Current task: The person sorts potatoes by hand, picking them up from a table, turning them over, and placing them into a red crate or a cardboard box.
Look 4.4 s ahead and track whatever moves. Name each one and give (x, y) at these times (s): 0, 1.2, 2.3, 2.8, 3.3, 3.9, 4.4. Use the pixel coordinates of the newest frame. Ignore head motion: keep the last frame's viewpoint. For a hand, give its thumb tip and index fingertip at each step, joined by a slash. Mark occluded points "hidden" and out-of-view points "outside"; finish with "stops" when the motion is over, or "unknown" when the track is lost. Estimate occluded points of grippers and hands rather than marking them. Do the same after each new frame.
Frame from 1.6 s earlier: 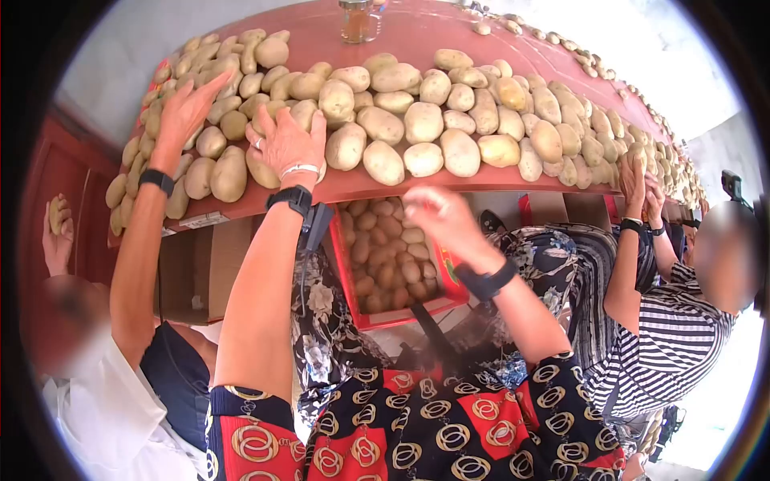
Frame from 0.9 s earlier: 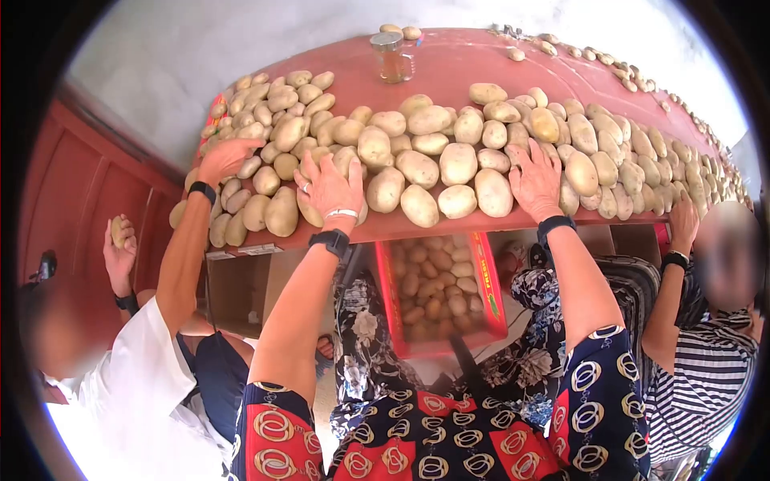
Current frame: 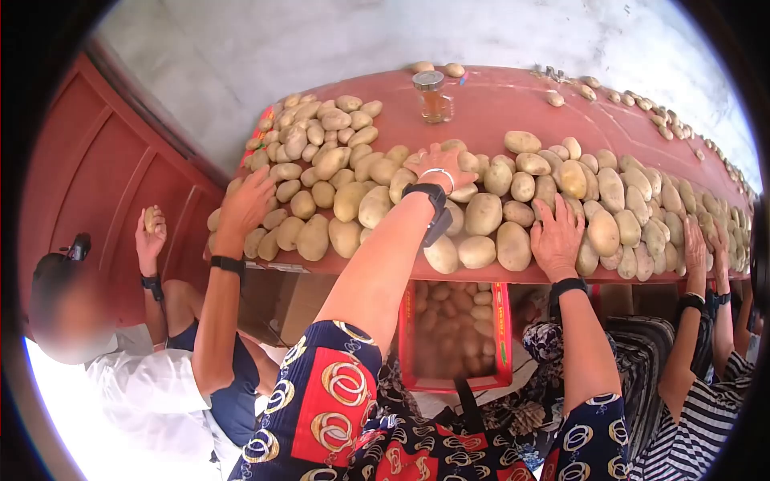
pale pinkish potato: (421, 161) (426, 285) (446, 297) (434, 175) (441, 172) stops
left hand: (473, 180)/(457, 150) (398, 250)/(440, 260) (447, 295)/(449, 275) (449, 196)/(435, 146) (424, 191)/(416, 159) (389, 221)/(377, 193) (388, 231)/(377, 199)
right hand: (539, 225)/(540, 202) (506, 235)/(510, 210) (553, 222)/(557, 197) (565, 222)/(567, 193) (565, 212)/(573, 188) (554, 198)/(560, 189) (453, 343)/(449, 330)

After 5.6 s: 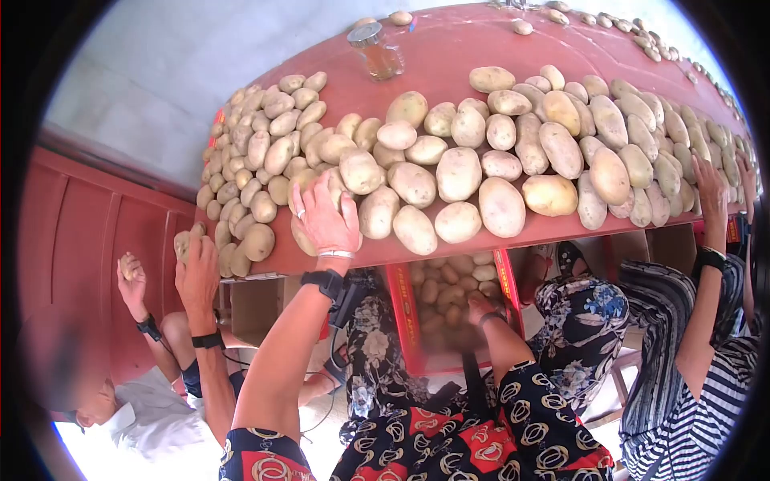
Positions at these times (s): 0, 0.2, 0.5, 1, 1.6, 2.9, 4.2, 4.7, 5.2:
round tan potato: hidden hidden (444, 313) (423, 229) (425, 121) stops
pale oval potato: hidden hidden hidden hidden hidden hidden (402, 179) (388, 149) (392, 155)
left hand: (345, 196)/(326, 172) (346, 197)/(326, 172) (346, 197)/(325, 174) (349, 212)/(325, 183) (353, 218)/(329, 186) (356, 223)/(334, 187) (354, 222)/(332, 189) (355, 220)/(333, 189) (357, 220)/(353, 196)
right hand: (470, 311)/(469, 303) (468, 312)/(468, 307) (437, 321)/(437, 310) (417, 240)/(407, 203) (428, 120)/(418, 106) (454, 322)/(452, 316) (395, 202)/(408, 173) (398, 179)/(396, 161) (430, 311)/(432, 303)

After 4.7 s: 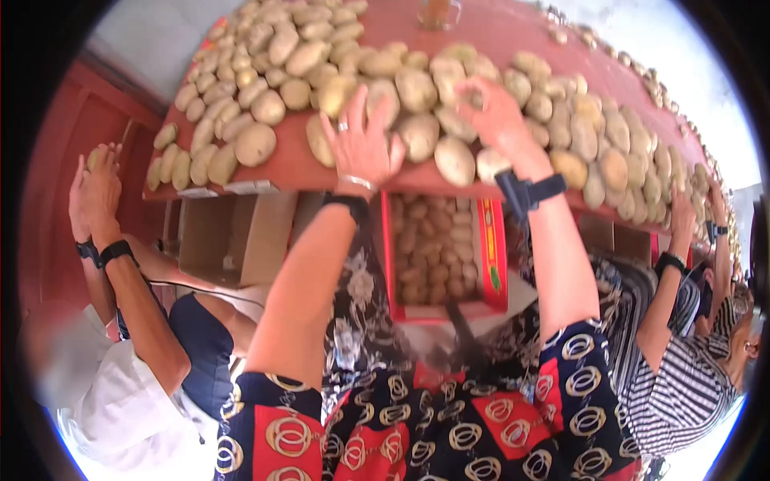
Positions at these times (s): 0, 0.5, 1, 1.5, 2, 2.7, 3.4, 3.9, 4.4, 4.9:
speckled oval potato: hidden hidden hidden hidden (412, 283) (446, 120) (452, 122) stops
left hand: (394, 137)/(385, 97) (394, 139)/(403, 111) (394, 140)/(398, 108) stops
right hand: (460, 109)/(461, 93) (432, 254)/(431, 248) (413, 279)/(411, 278) (399, 272)/(400, 274) (409, 282)/(408, 278) (458, 134)/(475, 116) (454, 244)/(452, 239) (441, 255)/(436, 243) (431, 253)/(426, 240) (414, 279)/(416, 258)

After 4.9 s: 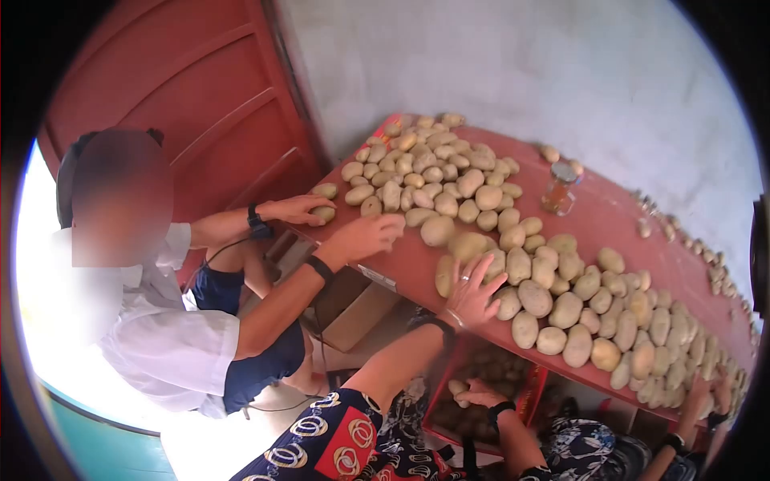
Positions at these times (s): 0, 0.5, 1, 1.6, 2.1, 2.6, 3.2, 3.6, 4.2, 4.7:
oblong beige potato: (458, 391) (618, 396) (606, 432) (518, 412) (502, 415) (501, 409) (503, 412) (496, 412) (490, 414) (488, 412)
left hand: (496, 303)/(503, 276) (420, 408)/(425, 397) (427, 414)/(431, 405) (429, 413)/(435, 405) (429, 411)/(433, 401) (430, 413)/(431, 406) (436, 398)/(441, 390) stops
right hand: (455, 400)/(464, 387) (636, 391)/(631, 377) (625, 428)/(622, 413) (531, 400)/(527, 400) (511, 401)/(509, 401) (513, 392)/(505, 395) (501, 405)/(502, 400) (497, 400)/(498, 400) (492, 401)/(492, 402) (488, 398)/(492, 396)

